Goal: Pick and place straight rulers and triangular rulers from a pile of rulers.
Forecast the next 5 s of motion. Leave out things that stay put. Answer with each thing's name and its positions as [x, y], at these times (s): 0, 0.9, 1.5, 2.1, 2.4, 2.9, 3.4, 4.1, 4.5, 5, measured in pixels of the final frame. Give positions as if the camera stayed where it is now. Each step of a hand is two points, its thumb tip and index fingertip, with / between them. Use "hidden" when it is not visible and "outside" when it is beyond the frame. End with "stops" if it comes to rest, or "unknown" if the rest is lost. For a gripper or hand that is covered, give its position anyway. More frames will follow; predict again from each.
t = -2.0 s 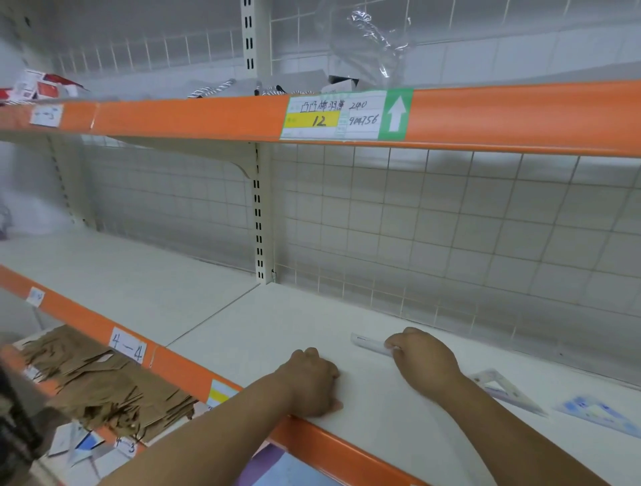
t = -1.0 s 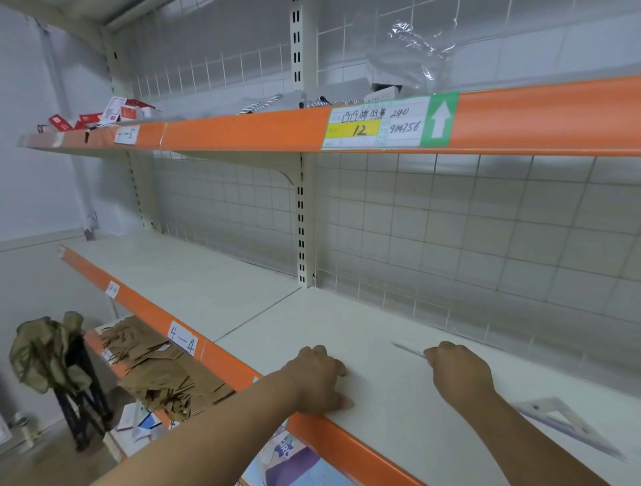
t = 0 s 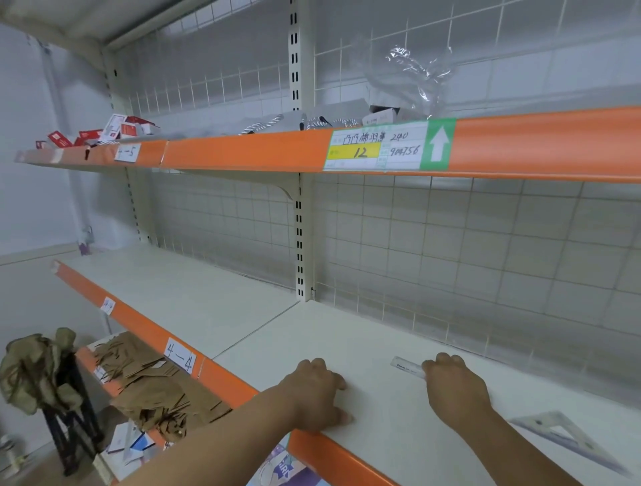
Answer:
clear straight ruler: [416, 370] [417, 370] [414, 372] [447, 385] stops
left hand: [353, 415]/[345, 377] [355, 420]/[350, 378] [338, 427]/[343, 382] [401, 469]/[405, 410] outside/[514, 460] outside unknown
right hand: [437, 376]/[423, 367] [436, 375]/[422, 365] [423, 386]/[419, 378] [486, 430]/[493, 442] outside unknown

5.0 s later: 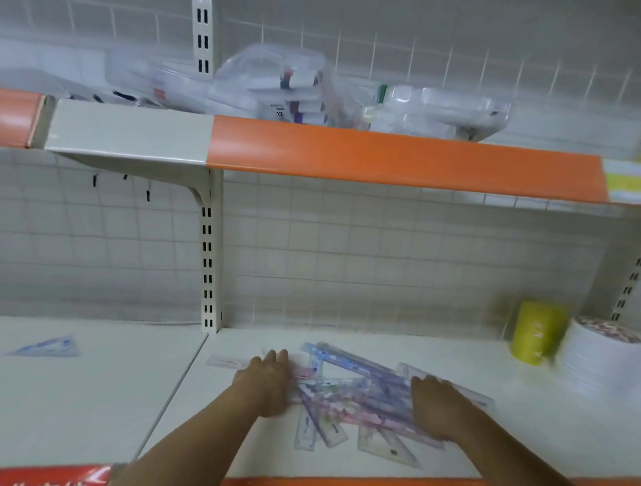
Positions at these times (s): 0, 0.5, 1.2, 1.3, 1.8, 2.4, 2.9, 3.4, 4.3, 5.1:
pink patterned straight ruler: [245, 365] [283, 368] [287, 357] [289, 358] [286, 367] [217, 374] outside outside outside outside
clear purple-tinted straight ruler: hidden [401, 389] [390, 376] [389, 372] [376, 364] [309, 354] [53, 422] outside outside outside
left hand: [288, 394]/[283, 358] [266, 382]/[265, 366] [281, 359]/[271, 351] [283, 363]/[275, 350] [280, 367]/[282, 349] [218, 372]/[219, 349] outside outside outside outside
right hand: [414, 407]/[414, 385] [408, 399]/[408, 388] [424, 384]/[411, 380] [422, 376]/[407, 370] [372, 367]/[381, 362] [304, 360]/[314, 350] [44, 430]/[83, 394] outside outside outside

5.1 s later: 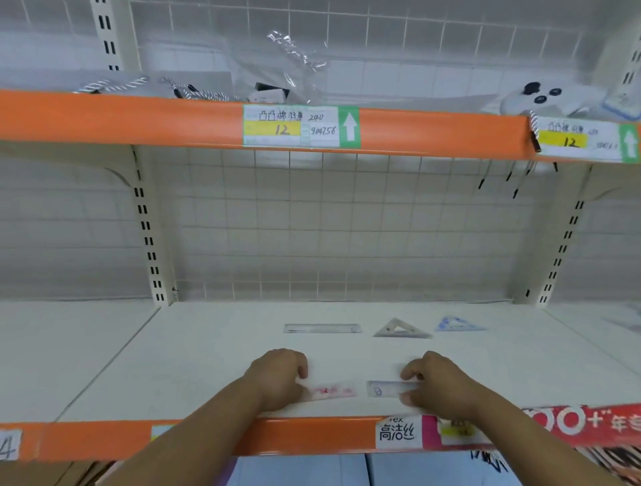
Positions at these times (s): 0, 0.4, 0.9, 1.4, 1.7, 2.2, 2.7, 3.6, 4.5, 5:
pink patterned straight ruler: [312, 393] [288, 395] [288, 395] [288, 395] [288, 395] [288, 395] [288, 395] [295, 398] [290, 353] [290, 339]
clear purple-tinted straight ruler: [403, 389] [403, 390] [380, 352] [329, 323] [315, 321] [310, 326] [312, 327] [320, 327] stops
left hand: [303, 383]/[303, 371] [227, 375]/[225, 367] [229, 375]/[230, 363] [226, 374]/[228, 368] [223, 373]/[224, 366] [233, 369]/[228, 366] [229, 370]/[228, 365] [223, 376]/[223, 367] [213, 390]/[216, 380] [216, 389]/[216, 380]
right hand: [397, 393]/[396, 374] [408, 396]/[410, 385] [393, 350]/[392, 365] [350, 325]/[333, 328] [331, 319]/[316, 308] [321, 325]/[308, 313] [323, 325]/[313, 324] [306, 402]/[306, 386] [309, 345]/[305, 361] [290, 347]/[298, 341]

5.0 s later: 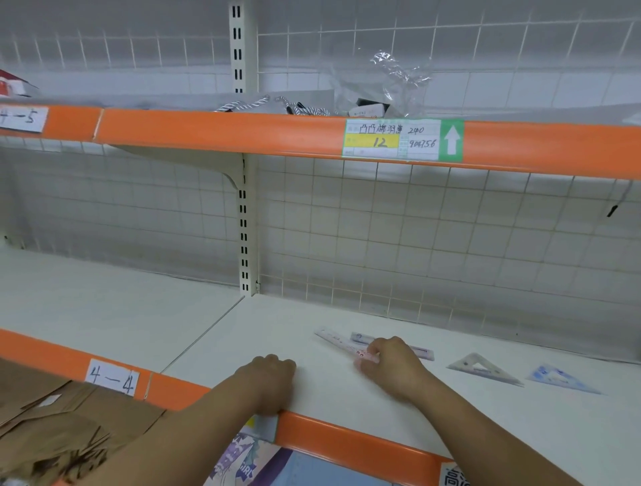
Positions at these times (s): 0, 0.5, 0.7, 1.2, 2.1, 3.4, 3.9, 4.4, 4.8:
pink patterned straight ruler: [358, 350] [325, 346] [309, 343] [298, 337] [298, 331] [305, 327] stops
left hand: [283, 381]/[284, 373] [287, 382]/[286, 373] [287, 383]/[286, 374] [292, 377]/[286, 373] [290, 378]/[283, 373] [270, 388]/[275, 372] [306, 383]/[299, 377] [380, 397]/[371, 395] [489, 437]/[473, 425]
right hand: [357, 358]/[365, 354] [335, 348]/[331, 335] [322, 348]/[316, 341] [307, 342]/[306, 339] [296, 337]/[304, 337] [310, 350]/[320, 348] [338, 375]/[349, 388] [426, 401]/[437, 404] [540, 450]/[551, 453]

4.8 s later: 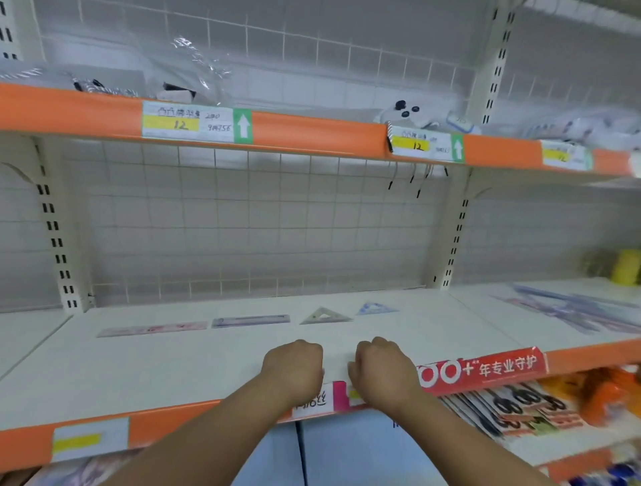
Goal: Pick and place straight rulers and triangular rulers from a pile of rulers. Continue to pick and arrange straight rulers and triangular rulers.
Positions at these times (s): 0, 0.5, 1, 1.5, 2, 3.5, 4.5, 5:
long clear triangular ruler with blue print: hidden hidden hidden hidden [567, 304] [560, 291] [546, 312] [506, 354]
blue patterned isosceles triangular ruler: hidden hidden hidden [609, 314] [609, 314] [580, 289] [559, 296] [517, 340]
left hand: [319, 360]/[310, 357] [472, 366]/[460, 364] [568, 338]/[550, 336] [563, 305]/[550, 300] [551, 299]/[540, 299] [552, 290]/[542, 287] [546, 324]/[526, 296] [511, 368]/[485, 334]
right hand: [350, 355]/[359, 356] [504, 363]/[505, 365] [590, 341]/[592, 344] [586, 311]/[585, 314] [590, 300]/[576, 299] [589, 290]/[582, 291] [567, 296]/[562, 294] [527, 329]/[510, 332]

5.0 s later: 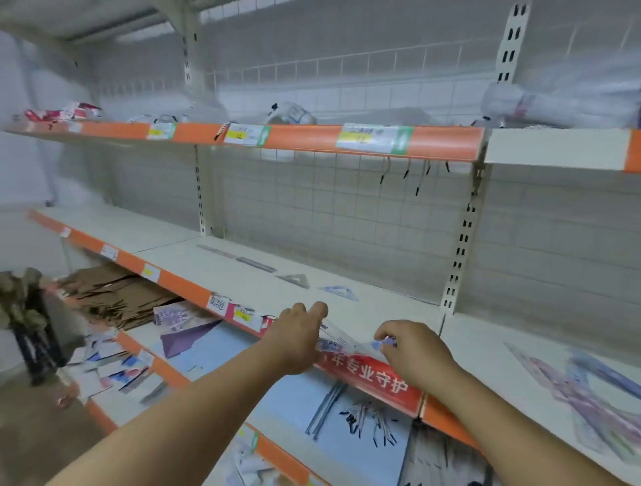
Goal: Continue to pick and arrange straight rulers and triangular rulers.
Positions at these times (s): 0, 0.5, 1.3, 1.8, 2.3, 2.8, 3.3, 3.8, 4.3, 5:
long clear triangular ruler with blue print: [335, 340] [233, 318] [233, 271] [224, 274] [223, 282] [218, 282] [218, 282] [218, 282] [235, 276] [234, 284]
blue patterned isosceles triangular ruler: [380, 347] [281, 317] [274, 273] [262, 287] [254, 300] [261, 302] [253, 299] [257, 299] [277, 289] [273, 290]
left hand: [327, 351]/[325, 312] [223, 333]/[221, 298] [223, 275]/[226, 252] [214, 277]/[228, 259] [210, 287]/[227, 274] [196, 285]/[200, 276] [197, 285]/[201, 275] [199, 285]/[204, 274] [229, 281]/[239, 268] [222, 278]/[241, 278]
right hand: [388, 339]/[375, 335] [289, 312]/[282, 300] [279, 264]/[275, 256] [263, 272]/[267, 275] [252, 288]/[251, 294] [258, 291]/[263, 294] [247, 300]/[255, 295] [249, 298]/[265, 295] [275, 289]/[281, 282] [257, 293]/[275, 281]

